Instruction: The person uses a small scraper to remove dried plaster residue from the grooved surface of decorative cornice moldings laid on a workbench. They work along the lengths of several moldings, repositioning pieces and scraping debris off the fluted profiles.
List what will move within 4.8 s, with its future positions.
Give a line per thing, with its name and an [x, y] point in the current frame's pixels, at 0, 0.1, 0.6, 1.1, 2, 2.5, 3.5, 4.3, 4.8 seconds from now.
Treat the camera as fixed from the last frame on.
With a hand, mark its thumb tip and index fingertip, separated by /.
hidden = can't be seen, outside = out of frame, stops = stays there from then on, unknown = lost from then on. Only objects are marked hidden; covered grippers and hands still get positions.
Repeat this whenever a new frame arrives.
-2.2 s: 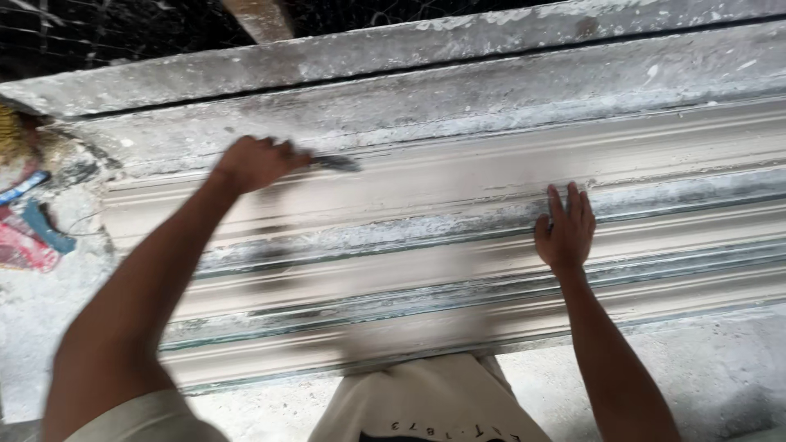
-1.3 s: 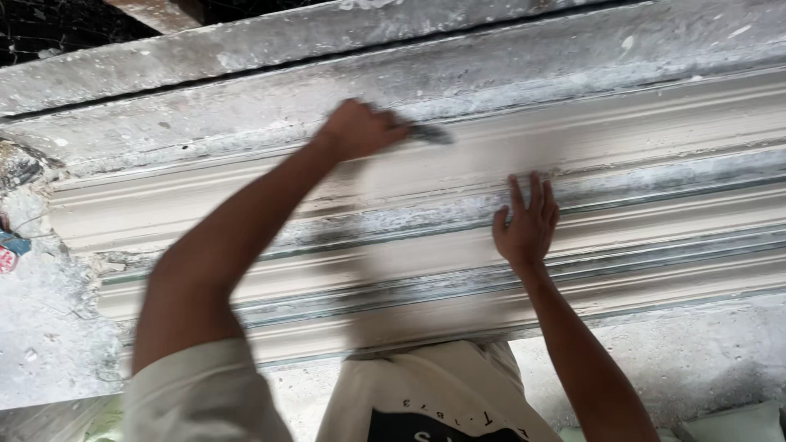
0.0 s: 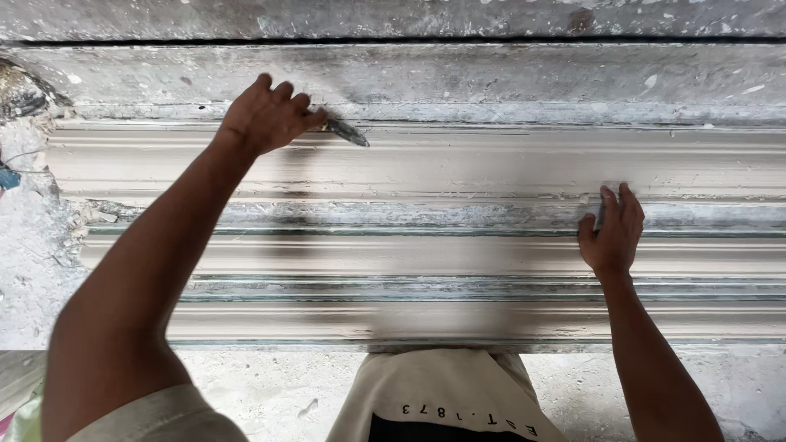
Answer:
small metal scraper: [336, 128] [304, 129] [367, 135] [544, 140] [597, 136] [785, 140] [743, 142] outside outside
left hand: [286, 122]/[316, 111] [262, 131]/[293, 115] [324, 131]/[357, 120] [517, 134]/[511, 137] [567, 141]/[581, 125] [760, 137]/[755, 132] [721, 144]/[744, 128] outside outside
right hand: [589, 216]/[604, 189] [589, 216]/[605, 189] [591, 220]/[604, 193] [589, 220]/[602, 194] [731, 223]/[755, 196] outside outside outside outside

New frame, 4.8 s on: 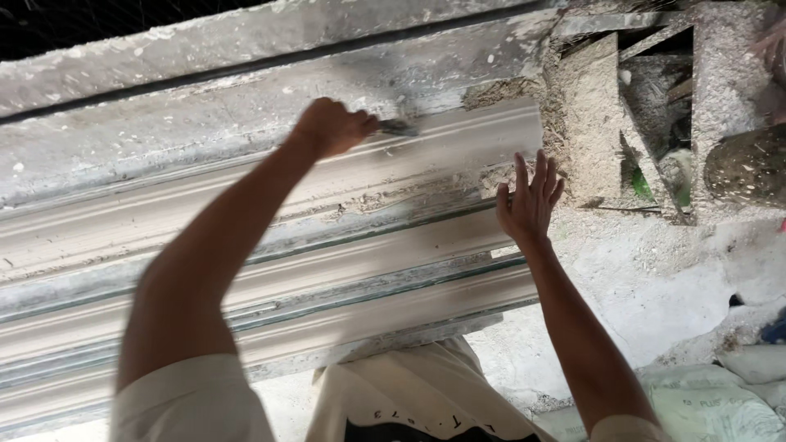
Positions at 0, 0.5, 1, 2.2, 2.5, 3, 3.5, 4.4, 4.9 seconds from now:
small metal scraper: [387, 126] [388, 127] [415, 124] [447, 117] [481, 109] [468, 111] [477, 110] [434, 206] [444, 261]
left hand: [353, 133]/[369, 120] [350, 126]/[367, 117] [376, 127]/[394, 115] [408, 123]/[414, 110] [444, 115]/[440, 103] [431, 105]/[442, 100] [462, 106]/[466, 99] [426, 231]/[425, 220] [441, 295]/[438, 270]
right hand: [499, 184]/[516, 154] [498, 189]/[510, 156] [496, 190]/[511, 157] [496, 189]/[511, 156] [497, 189]/[511, 156] [497, 188]/[512, 154] [496, 187]/[510, 155] [502, 175]/[513, 145] [456, 279]/[448, 260]

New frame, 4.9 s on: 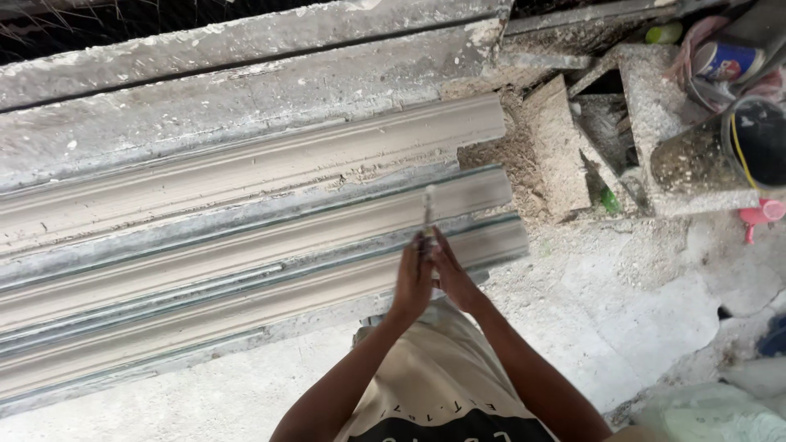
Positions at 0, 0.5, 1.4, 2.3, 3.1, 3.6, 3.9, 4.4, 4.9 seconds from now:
small metal scraper: [427, 226] [514, 211] [512, 176] [503, 176] [499, 173] [522, 178] [509, 173] [529, 181] [519, 178]
left hand: [426, 257]/[423, 235] [446, 213]/[439, 194] [429, 174]/[410, 152] [427, 175]/[411, 150] [427, 176]/[410, 151] [427, 176]/[412, 150] [427, 176]/[411, 149] [427, 177]/[411, 150] [439, 109]/[424, 90]
right hand: [440, 249]/[432, 237] [521, 237]/[514, 221] [523, 187]/[520, 181] [517, 187]/[514, 179] [513, 187]/[510, 179] [520, 188]/[519, 184] [515, 187]/[513, 182] [534, 192]/[534, 186] [516, 187]/[517, 180]

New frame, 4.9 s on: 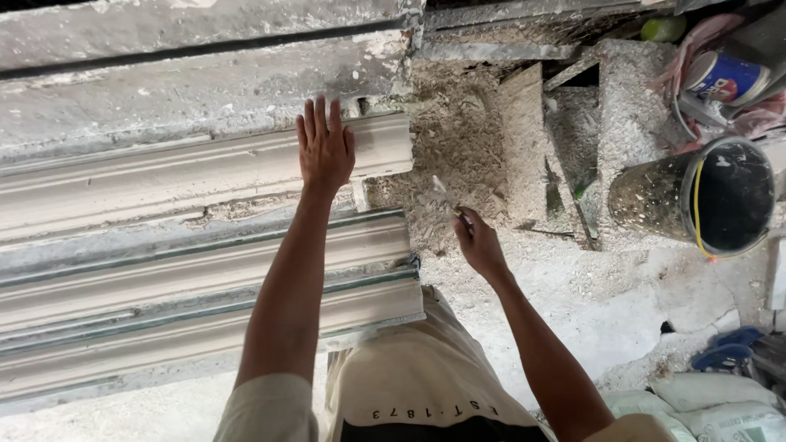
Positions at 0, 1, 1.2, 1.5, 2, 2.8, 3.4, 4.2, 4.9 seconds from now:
small metal scraper: [453, 205] [440, 198] [422, 180] [438, 177] [434, 142] [431, 135] [313, 246] outside outside
left hand: [351, 123]/[336, 94] [348, 133]/[340, 117] [347, 137]/[339, 120] [347, 137]/[339, 120] [350, 143]/[341, 124] [351, 128]/[341, 109] [313, 270]/[326, 256] outside outside
right hand: [447, 217]/[452, 205] [439, 216]/[443, 207] [430, 197]/[433, 188] [442, 187]/[444, 178] [434, 157]/[437, 155] [415, 134]/[409, 146] [320, 272]/[318, 249] outside outside

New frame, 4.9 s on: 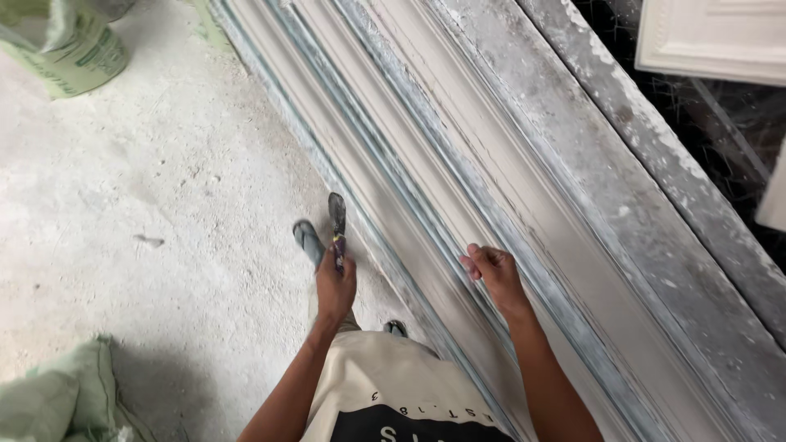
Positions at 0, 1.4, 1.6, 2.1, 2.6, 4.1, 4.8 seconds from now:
small metal scraper: [338, 231] outside outside outside outside outside outside
left hand: [348, 254]/[341, 242] [363, 5]/[347, 3] outside outside outside outside outside
right hand: [470, 251]/[466, 249] [414, 86]/[451, 82] [414, 86]/[450, 83] [412, 83]/[447, 80] [411, 82]/[446, 79] [370, 138]/[394, 139] [368, 139]/[392, 141]

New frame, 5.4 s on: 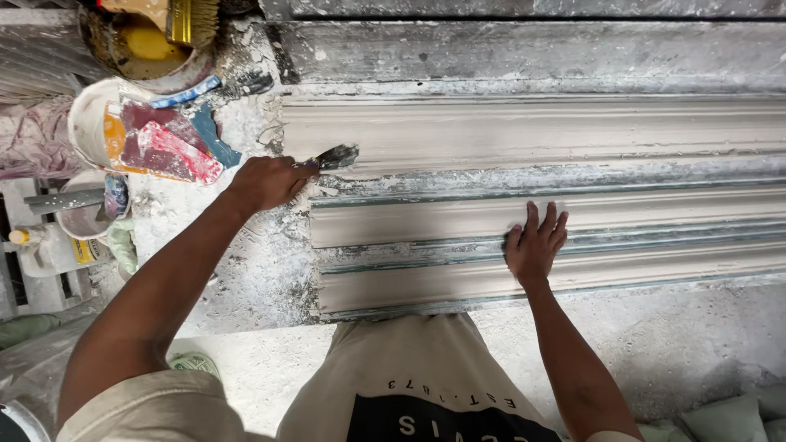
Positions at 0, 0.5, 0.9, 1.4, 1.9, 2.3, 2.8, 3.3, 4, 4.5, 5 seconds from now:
small metal scraper: [325, 161] [341, 164] [354, 162] [346, 162] [354, 163] [401, 163] [372, 165] [390, 163] [440, 160] [414, 160] [416, 161]
left hand: [292, 182]/[303, 177] [310, 184]/[323, 176] [325, 185]/[336, 176] [333, 185]/[343, 175] [341, 187]/[354, 178] [378, 184]/[389, 178] [360, 187]/[369, 176] [383, 185]/[386, 177] [415, 178]/[422, 170] [408, 181]/[413, 176] [407, 183]/[417, 173]
right hand: [517, 226]/[531, 204] [515, 227]/[528, 205] [514, 228]/[527, 205] [512, 230]/[527, 206] [511, 231]/[526, 208] [509, 233]/[525, 209] [509, 232]/[524, 209] [508, 233]/[524, 210] [505, 233]/[519, 210] [614, 177]/[629, 156] [607, 179]/[628, 155]

